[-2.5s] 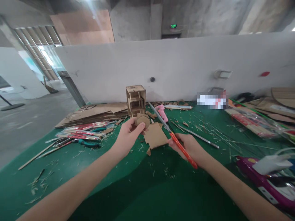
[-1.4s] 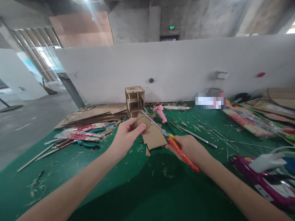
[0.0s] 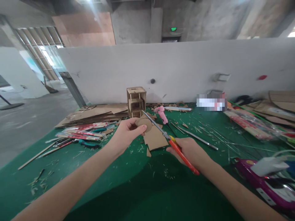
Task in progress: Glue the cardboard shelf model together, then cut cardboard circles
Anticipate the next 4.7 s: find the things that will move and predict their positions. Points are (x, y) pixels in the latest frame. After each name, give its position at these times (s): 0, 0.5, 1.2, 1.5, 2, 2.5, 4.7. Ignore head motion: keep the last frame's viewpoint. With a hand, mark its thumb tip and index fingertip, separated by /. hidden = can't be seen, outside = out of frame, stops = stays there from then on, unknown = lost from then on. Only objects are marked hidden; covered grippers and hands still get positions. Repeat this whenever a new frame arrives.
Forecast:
red and yellow scissors: (169, 139) (166, 140) (171, 135) (169, 138) (168, 138) (168, 139) (171, 133)
cardboard circle: (145, 125) (157, 147) (148, 128) (143, 121) (145, 124) (144, 125) (158, 139)
left hand: (147, 126)/(148, 127) (159, 154)/(162, 154) (152, 128)/(154, 130) (145, 121)/(148, 122) (146, 124)/(147, 127) (146, 124)/(148, 125) (162, 140)/(162, 140)
right hand: (167, 147)/(176, 152) (158, 154)/(159, 152) (167, 142)/(167, 147) (167, 146)/(169, 150) (165, 148)/(172, 152) (165, 148)/(174, 153) (161, 143)/(164, 144)

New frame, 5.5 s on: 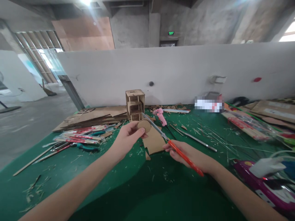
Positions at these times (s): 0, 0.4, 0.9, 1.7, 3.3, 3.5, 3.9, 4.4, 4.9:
red and yellow scissors: (168, 141) (168, 141) (169, 141) (167, 141) (169, 139) (170, 135) (173, 133) (169, 136) (169, 136)
left hand: (146, 128)/(148, 127) (146, 129)/(149, 128) (146, 129)/(149, 128) (145, 127)/(147, 125) (143, 132)/(145, 134) (145, 132)/(147, 132) (145, 131)/(147, 125) (145, 133)/(147, 126) (146, 130)/(145, 123)
right hand: (167, 153)/(166, 153) (168, 154)/(170, 154) (166, 150)/(178, 153) (165, 155)/(171, 155) (166, 149)/(177, 153) (166, 144)/(171, 151) (170, 136)/(168, 150) (166, 142)/(166, 154) (166, 142)/(164, 157)

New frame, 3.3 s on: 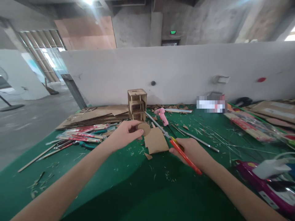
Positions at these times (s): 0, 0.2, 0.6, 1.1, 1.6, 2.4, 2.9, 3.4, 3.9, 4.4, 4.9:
red and yellow scissors: (171, 139) (172, 135) (175, 132) (171, 136) (170, 136) (174, 130) (168, 133) (165, 137) (177, 127) (176, 129) (171, 136)
cardboard circle: (144, 129) (145, 130) (146, 129) (146, 130) (147, 129) (137, 146) (136, 145) (148, 145) (147, 150) (143, 157) (143, 157)
cardboard sheet: (156, 141) (156, 141) (156, 141) (156, 141) (156, 141) (156, 141) (156, 141) (156, 141) (157, 132) (150, 127) (134, 114)
left hand: (145, 131)/(146, 133) (147, 131)/(149, 131) (147, 130)/(148, 124) (146, 132)/(148, 126) (148, 129)/(147, 122) (134, 148)/(137, 147) (137, 144)/(138, 143) (149, 143)/(145, 143) (148, 148)/(143, 145) (142, 127)/(141, 124) (136, 123)/(132, 112)
right hand: (168, 148)/(179, 152) (168, 143)/(172, 150) (172, 136)/(170, 150) (168, 142)/(168, 153) (168, 141)/(165, 156) (168, 136)/(170, 145) (166, 141)/(169, 147) (167, 144)/(171, 145) (167, 138)/(174, 137) (169, 138)/(173, 140) (169, 147)/(173, 149)

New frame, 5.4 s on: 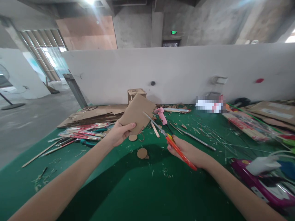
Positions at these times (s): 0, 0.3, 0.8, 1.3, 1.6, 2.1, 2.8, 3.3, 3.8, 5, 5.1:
cardboard sheet: (137, 114) (137, 114) (138, 113) (138, 113) (140, 116) (141, 115) (130, 105) (133, 112) stops
left hand: (137, 125)/(135, 113) (137, 125)/(136, 113) (136, 125)/(137, 115) (136, 124)/(136, 112) (139, 127)/(140, 119) (140, 127)/(141, 119) (123, 110)/(121, 106) (125, 112)/(124, 108) (125, 112)/(124, 107) (126, 113)/(125, 109) (127, 113)/(126, 110)
right hand: (166, 146)/(173, 149) (165, 145)/(173, 149) (165, 146)/(174, 150) (164, 151)/(172, 152) (164, 152)/(169, 151) (164, 147)/(175, 153) (165, 148)/(165, 149) (167, 151)/(172, 152) (165, 148)/(173, 153) (165, 149)/(178, 154) (166, 150)/(176, 155)

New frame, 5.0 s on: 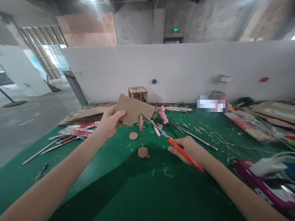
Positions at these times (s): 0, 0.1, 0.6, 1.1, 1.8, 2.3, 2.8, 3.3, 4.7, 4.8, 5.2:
red and yellow scissors: (168, 138) (169, 138) (169, 130) (169, 130) (169, 132) (168, 133) (169, 130) stops
cardboard circle: (143, 152) (143, 152) (143, 152) (143, 152) (143, 151) (157, 146) (159, 145) (158, 147) (159, 143) stops
cardboard sheet: (134, 110) (134, 111) (142, 126) (129, 119) (130, 133) stops
small square cardboard piece: (141, 122) (141, 122) (152, 133) (156, 137) (160, 142) (163, 143) (154, 151) (155, 153) (158, 152) stops
left hand: (127, 111)/(126, 107) (128, 111)/(127, 108) (139, 127)/(139, 122) (134, 119)/(129, 115) (140, 156)/(142, 152) (158, 155)/(153, 144) (157, 142)/(161, 140) (156, 145)/(161, 141) (157, 142)/(158, 139) stops
right hand: (166, 148)/(180, 154) (167, 149)/(177, 154) (161, 147)/(163, 139) unknown

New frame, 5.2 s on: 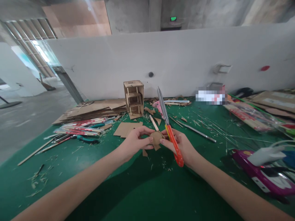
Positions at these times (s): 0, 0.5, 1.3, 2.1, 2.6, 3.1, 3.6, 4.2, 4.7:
cardboard circle: (156, 138) (157, 138) (159, 138) (156, 139) (156, 139) (156, 139) (155, 138) (158, 138) (148, 127)
small square cardboard piece: (156, 146) (157, 145) (157, 146) (157, 147) (157, 148) (157, 148) (158, 147) (157, 144) (152, 132)
left hand: (155, 137)/(155, 134) (156, 139)/(156, 133) (155, 142)/(158, 132) (155, 142)/(153, 135) (153, 138)/(155, 135) (154, 139)/(157, 137) (154, 137)/(156, 133) (156, 138)/(152, 133) (147, 126)/(147, 124)
right hand: (158, 140)/(161, 135) (159, 141)/(162, 136) (161, 142)/(162, 135) (159, 141)/(162, 136) (161, 138)/(162, 136) (160, 144)/(161, 136) (159, 143)/(160, 136) (159, 140)/(162, 135) (163, 133)/(163, 136)

